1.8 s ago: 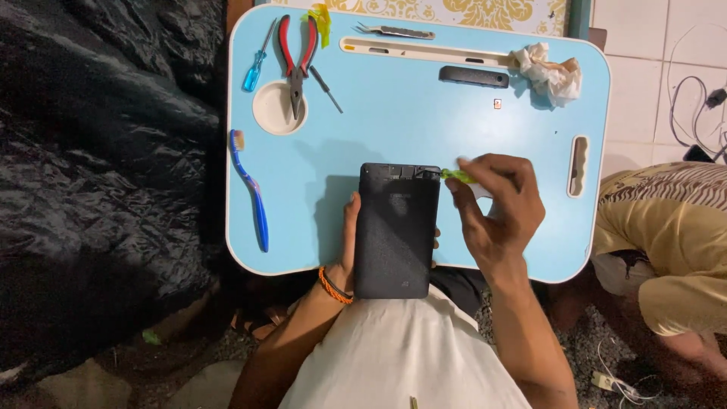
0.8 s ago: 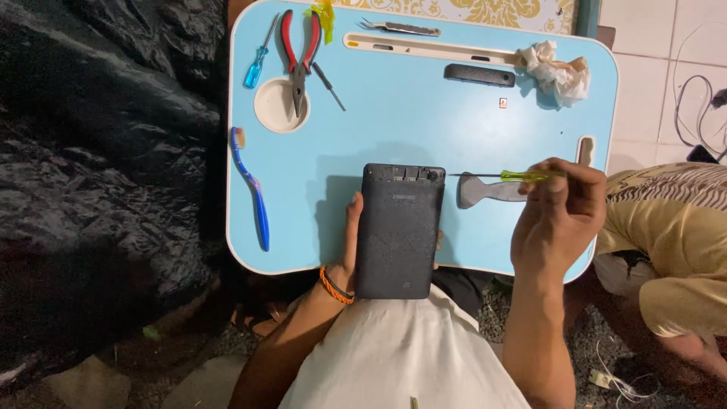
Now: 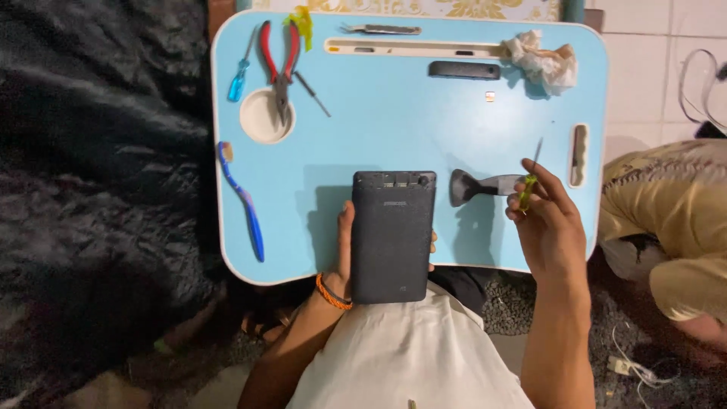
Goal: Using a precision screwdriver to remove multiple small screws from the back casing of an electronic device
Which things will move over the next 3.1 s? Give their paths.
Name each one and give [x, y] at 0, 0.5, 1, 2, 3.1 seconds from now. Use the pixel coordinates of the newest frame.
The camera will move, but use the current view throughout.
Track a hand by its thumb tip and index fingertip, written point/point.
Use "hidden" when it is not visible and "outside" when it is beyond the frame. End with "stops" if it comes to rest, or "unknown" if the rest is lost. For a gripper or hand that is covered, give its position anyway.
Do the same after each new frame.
green-handled precision screwdriver: [530, 180] [568, 169] [580, 146] hidden hidden
right hand: [531, 196]/[525, 164] [572, 173]/[557, 160] [570, 138]/[568, 131] [581, 147]/[582, 143] [606, 154]/[592, 134]

